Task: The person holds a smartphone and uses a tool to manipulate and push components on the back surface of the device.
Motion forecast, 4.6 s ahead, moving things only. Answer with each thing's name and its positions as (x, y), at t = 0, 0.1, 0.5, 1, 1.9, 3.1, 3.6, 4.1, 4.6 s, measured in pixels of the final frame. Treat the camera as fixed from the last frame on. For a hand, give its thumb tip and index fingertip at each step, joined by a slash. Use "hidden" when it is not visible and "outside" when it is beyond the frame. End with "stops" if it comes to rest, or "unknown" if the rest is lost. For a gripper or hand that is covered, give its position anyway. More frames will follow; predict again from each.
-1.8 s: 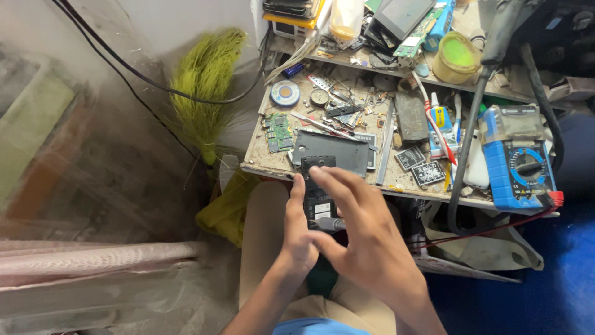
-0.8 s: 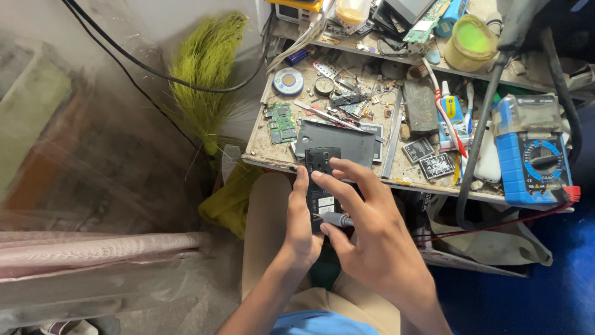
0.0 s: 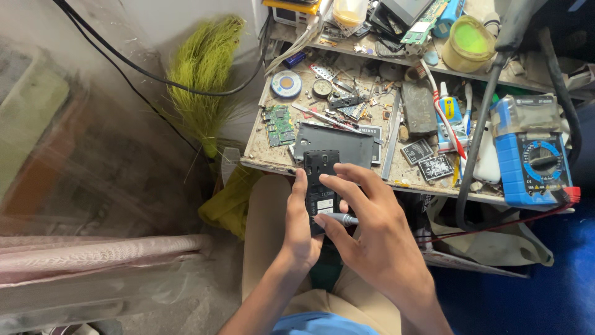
silver precision screwdriver: (343, 219) (344, 219) (346, 219) (346, 219) (346, 216) (347, 217) (332, 225) (329, 222) (338, 227)
left hand: (297, 172)/(331, 178) (296, 174)/(329, 178) (297, 175)/(330, 179) (296, 175)/(329, 179) (298, 170)/(330, 177) (299, 173)/(328, 174) (293, 175)/(323, 175) (294, 169)/(325, 176) (295, 175)/(319, 176)
right hand: (322, 221)/(328, 178) (323, 220)/(328, 178) (324, 219)/(330, 177) (322, 219)/(331, 179) (329, 212)/(326, 183) (326, 215)/(326, 186) (318, 239)/(310, 201) (335, 230)/(303, 199) (328, 236)/(313, 199)

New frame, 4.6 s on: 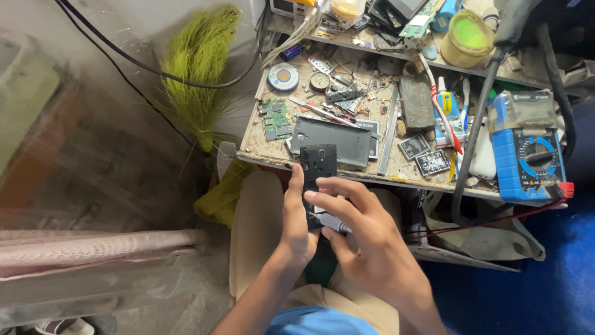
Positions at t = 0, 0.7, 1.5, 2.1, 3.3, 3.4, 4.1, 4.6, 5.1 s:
silver precision screwdriver: (336, 223) (325, 220) (321, 222) hidden (342, 223) (335, 226) (335, 225) (337, 227) (343, 228)
left hand: (291, 171)/(316, 171) (288, 171)/(315, 171) (284, 170)/(316, 175) (284, 179)/(309, 174) (289, 171)/(325, 179) (289, 170)/(328, 182) stops
right hand: (326, 233)/(310, 195) (331, 233)/(301, 194) (320, 234)/(292, 200) (316, 235)/(285, 217) (318, 224)/(332, 215) (321, 234)/(328, 220) (319, 235)/(326, 215) (324, 235)/(329, 218) (323, 230)/(331, 219)

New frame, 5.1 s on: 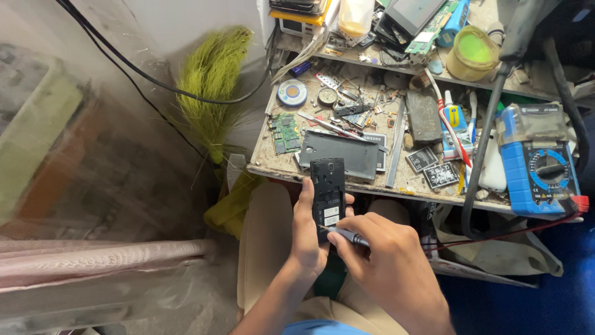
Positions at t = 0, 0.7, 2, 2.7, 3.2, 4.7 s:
silver precision screwdriver: (352, 237) (382, 176) (378, 146) hidden hidden (415, 191)
left hand: (301, 183)/(337, 193) (301, 178)/(338, 183) (301, 177)/(338, 181) (304, 176)/(340, 183) (304, 176)/(341, 180) (303, 180)/(346, 189)
right hand: (333, 239)/(341, 228) (384, 186)/(373, 164) (360, 143)/(360, 140) (355, 146)/(359, 147) (353, 148)/(366, 158) (417, 201)/(425, 195)

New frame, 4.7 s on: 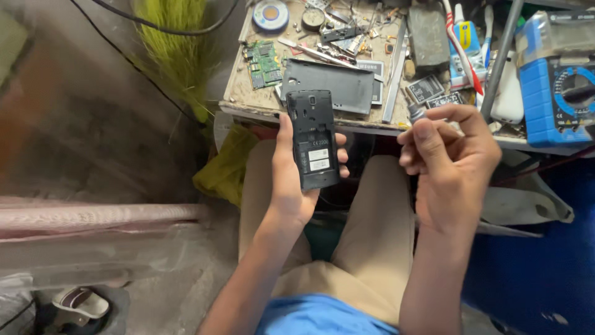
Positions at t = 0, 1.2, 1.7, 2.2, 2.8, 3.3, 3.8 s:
black smartphone with back cover removed: (312, 140) (325, 131) (331, 138) (333, 140) (343, 145) (346, 141) (340, 139)
silver precision screwdriver: (417, 114) (425, 167) (440, 166) (431, 163) (430, 164) (418, 168) (405, 167)
left hand: (278, 119)/(332, 132) (250, 109)/(321, 75) (247, 122)/(308, 76) (248, 128)/(303, 75) (298, 131)/(315, 74) (325, 129)/(341, 87) (318, 118)/(351, 118)
right hand: (420, 126)/(429, 119) (428, 149)/(416, 159) (449, 159)/(426, 158) (427, 155)/(418, 155) (402, 146)/(418, 139) (413, 153)/(421, 166) (391, 163)/(405, 160)

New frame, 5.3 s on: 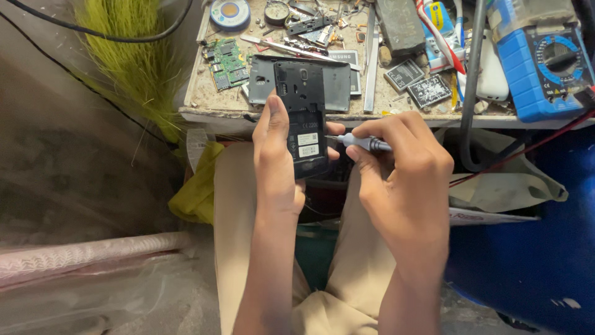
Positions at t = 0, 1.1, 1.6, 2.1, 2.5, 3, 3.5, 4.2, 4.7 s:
right hand: (354, 150)/(362, 134) (353, 147)/(361, 110) (346, 142)/(365, 109) (354, 136)/(369, 100) (356, 137)/(366, 95) (363, 162)/(341, 115) (349, 146)/(358, 111) (350, 146)/(358, 108) (354, 138)/(368, 116)

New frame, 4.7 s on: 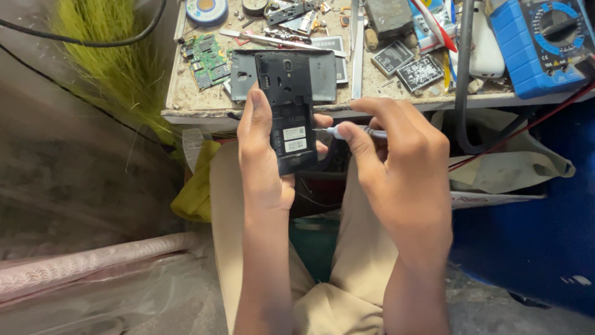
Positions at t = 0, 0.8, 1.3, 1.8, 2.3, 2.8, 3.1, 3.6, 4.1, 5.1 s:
silver precision screwdriver: (360, 132) (356, 128) (359, 127) (348, 129) (338, 131) (341, 132) (357, 124) (356, 128) (359, 125) (359, 123)
right hand: (342, 127)/(355, 103) (332, 129)/(350, 64) (335, 127)/(345, 67) (331, 129)/(307, 95) (317, 137)/(322, 91) (344, 144)/(320, 89) (331, 124)/(345, 67) (320, 143)/(346, 61) (329, 144)/(350, 66) (347, 138)/(342, 78)

